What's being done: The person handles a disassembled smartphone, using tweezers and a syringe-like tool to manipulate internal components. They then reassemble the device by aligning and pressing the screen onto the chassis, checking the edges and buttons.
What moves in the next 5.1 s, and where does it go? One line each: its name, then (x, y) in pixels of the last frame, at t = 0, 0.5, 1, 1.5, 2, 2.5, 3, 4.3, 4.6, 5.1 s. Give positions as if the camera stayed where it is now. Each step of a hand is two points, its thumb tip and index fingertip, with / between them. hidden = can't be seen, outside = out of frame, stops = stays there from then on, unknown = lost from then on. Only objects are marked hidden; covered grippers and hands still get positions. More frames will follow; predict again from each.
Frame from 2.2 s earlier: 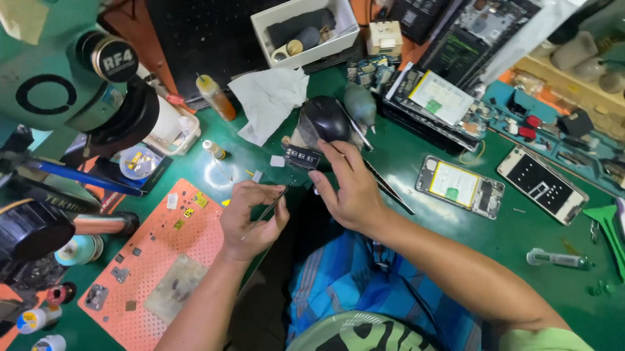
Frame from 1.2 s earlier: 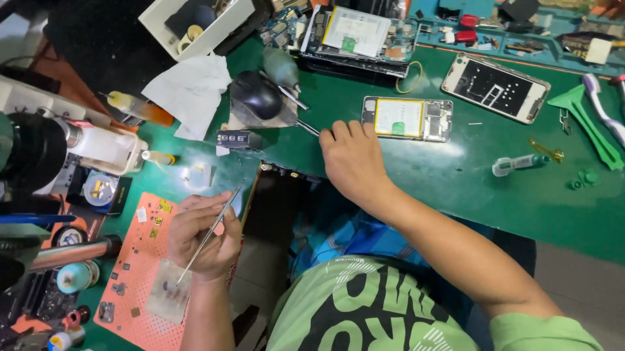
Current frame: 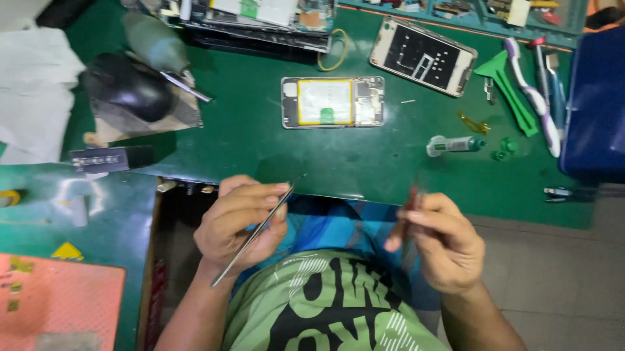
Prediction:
plain silver tweezers: (254, 234) (355, 189) (362, 203) (342, 166) (349, 178) (349, 182) (344, 164) (415, 205) (455, 231) (499, 184)
perforated tweezers with red inner faces: (410, 222) (568, 227) (556, 227) (429, 206) (388, 175) (399, 177) (398, 177) (562, 157) (557, 147) (564, 156)
small green tip cap: (499, 155) (499, 155) (499, 155) (499, 155) (499, 155) (499, 155) (499, 155) (499, 155) (499, 155) (523, 157)
left hand: (286, 207)/(269, 216) (371, 172)/(368, 170) (369, 183)/(367, 184) (359, 161)/(361, 153) (352, 158)/(362, 157) (347, 158)/(361, 162) (355, 161)/(357, 149) (384, 198)/(386, 196) (420, 219)/(423, 220) (477, 184)/(471, 190)
right hand: (416, 232)/(410, 217) (570, 242)/(582, 222) (564, 247)/(569, 222) (419, 215)/(419, 211) (387, 186)/(382, 180) (393, 185)/(395, 185) (390, 185)/(393, 191) (547, 178)/(544, 153) (529, 168)/(534, 149) (537, 165)/(544, 152)

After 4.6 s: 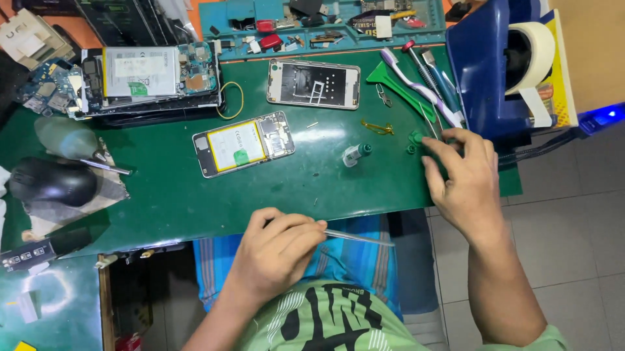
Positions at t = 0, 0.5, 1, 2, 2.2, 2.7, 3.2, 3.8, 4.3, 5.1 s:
plain silver tweezers: (350, 237) (384, 181) (370, 182) stops
syringe of green paste: (355, 154) (355, 154) (359, 155) (355, 156) (355, 156) (352, 157) (347, 156) (316, 133) (313, 142) (303, 139)
small green tip cap: (411, 149) (419, 150) (378, 149) (378, 151) (377, 152) (373, 152) (380, 156) (276, 117) (273, 123) (267, 139)
wide green end cap: (417, 138) (417, 138) hidden hidden hidden hidden hidden (413, 137) (359, 149) (349, 141)
left hand: (317, 234)/(321, 234) (367, 188)/(366, 194) (359, 164)/(361, 144) (349, 169)/(352, 146) (348, 169)/(351, 145) (347, 168)/(348, 145) (341, 160)/(343, 146) (307, 137)/(304, 112) (307, 146)/(306, 121) (319, 144)/(299, 133)
right hand: (427, 159)/(424, 141) (419, 156)/(419, 144) (378, 155)/(376, 138) (377, 162)/(376, 150) (376, 163)/(375, 149) (371, 164)/(371, 149) (400, 132)/(386, 154) (411, 147)/(419, 136) (353, 159)/(356, 159) (340, 164)/(344, 148)

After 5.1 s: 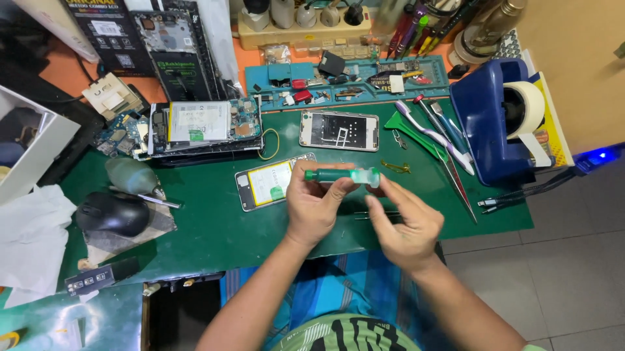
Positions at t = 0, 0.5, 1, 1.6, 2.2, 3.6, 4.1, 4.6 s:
syringe of green paste: (338, 175) (370, 196) (397, 89) (401, 94) (406, 94) (396, 95) stops
small green tip cap: (309, 175) (367, 198) (409, 73) (410, 83) (417, 82) (409, 83) stops
left hand: (353, 179)/(335, 170) (381, 203)/(370, 186) (297, 197)/(280, 166) (338, 226)/(329, 205) (347, 230)/(344, 233) (331, 148)/(332, 136) (311, 100)/(313, 101) (334, 145)/(326, 143)
right hand: (372, 196)/(376, 183) (370, 205)/(370, 180) (387, 105)/(407, 95) (383, 103)/(405, 84) (389, 103)/(408, 83) (377, 147)/(382, 139) (358, 135)/(362, 136) (355, 149)/(361, 146)

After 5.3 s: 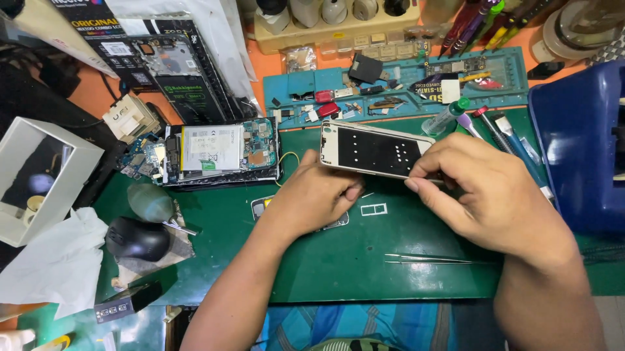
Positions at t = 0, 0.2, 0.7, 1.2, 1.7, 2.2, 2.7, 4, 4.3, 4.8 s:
gold phone back cover with black lining: (379, 152) (376, 157) (383, 159) (386, 164) (358, 154) (308, 153) (336, 181) (368, 197) stops
left hand: (352, 189)/(347, 195) (362, 185)/(362, 156) (291, 171)/(341, 129) (329, 172)/(338, 144) (316, 179)/(304, 110) (265, 150)/(250, 90) (288, 142)/(310, 116) (362, 235)/(356, 134) (361, 232)/(353, 131) (375, 240)/(362, 136)
right hand: (414, 182)/(418, 181) (399, 197)/(405, 193) (392, 196)/(407, 201) (389, 198)/(395, 194) (400, 168)/(407, 150) (382, 181)/(380, 167) (393, 154)/(393, 152) (377, 169)/(377, 167) stops

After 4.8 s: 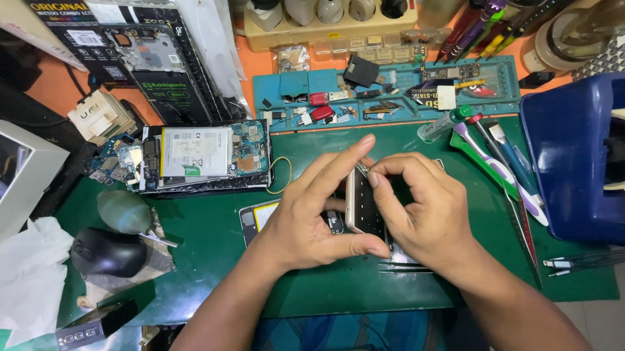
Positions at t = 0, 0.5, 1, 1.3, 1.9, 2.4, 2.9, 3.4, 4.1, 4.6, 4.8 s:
left hand: (382, 256)/(368, 143) (377, 263)/(361, 145) (379, 251)/(363, 140) (378, 250)/(361, 141) (382, 257)/(365, 147) (376, 259)/(360, 146) (383, 266)/(367, 151) (376, 273)/(363, 153) (384, 263)/(365, 146) (388, 269)/(371, 154) (380, 259)/(359, 148)
right hand: (376, 175)/(377, 176) (375, 182)/(376, 178) (377, 179)/(379, 175) (375, 182)/(375, 175) (376, 183)/(374, 177) (376, 189)/(376, 183) (377, 186)/(375, 182) (378, 193)/(376, 186) (381, 178)/(381, 174) (382, 185)/(380, 181) (387, 178)/(381, 167)

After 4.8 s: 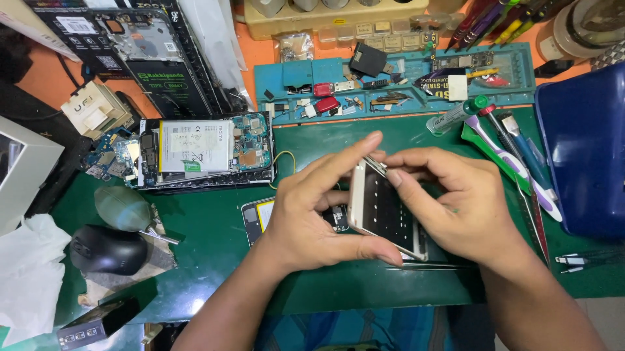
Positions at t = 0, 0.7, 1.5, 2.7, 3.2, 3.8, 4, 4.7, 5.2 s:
gold phone back cover with black lining: (387, 208) (392, 205) (392, 207) (355, 188) (353, 151) (346, 147) (342, 148) (346, 169) (359, 176)
thin silver side button strip: hidden hidden hidden hidden (369, 197) (369, 197) (367, 201) (358, 217) (358, 214)
left hand: (390, 259)/(368, 140) (366, 227)/(348, 139) (362, 215)/(346, 144) (328, 188)/(321, 107) (322, 150)/(300, 98) (301, 134)/(275, 136) (298, 132)/(267, 146) (319, 160)/(269, 168) (335, 189)/(283, 176)
right hand: (396, 173)/(390, 160) (413, 165)/(397, 165) (407, 170)/(393, 168) (408, 185)/(402, 177) (397, 222)/(400, 209) (377, 203)/(377, 192) (370, 203)/(381, 203) (362, 223)/(367, 216) (366, 220)/(365, 212)

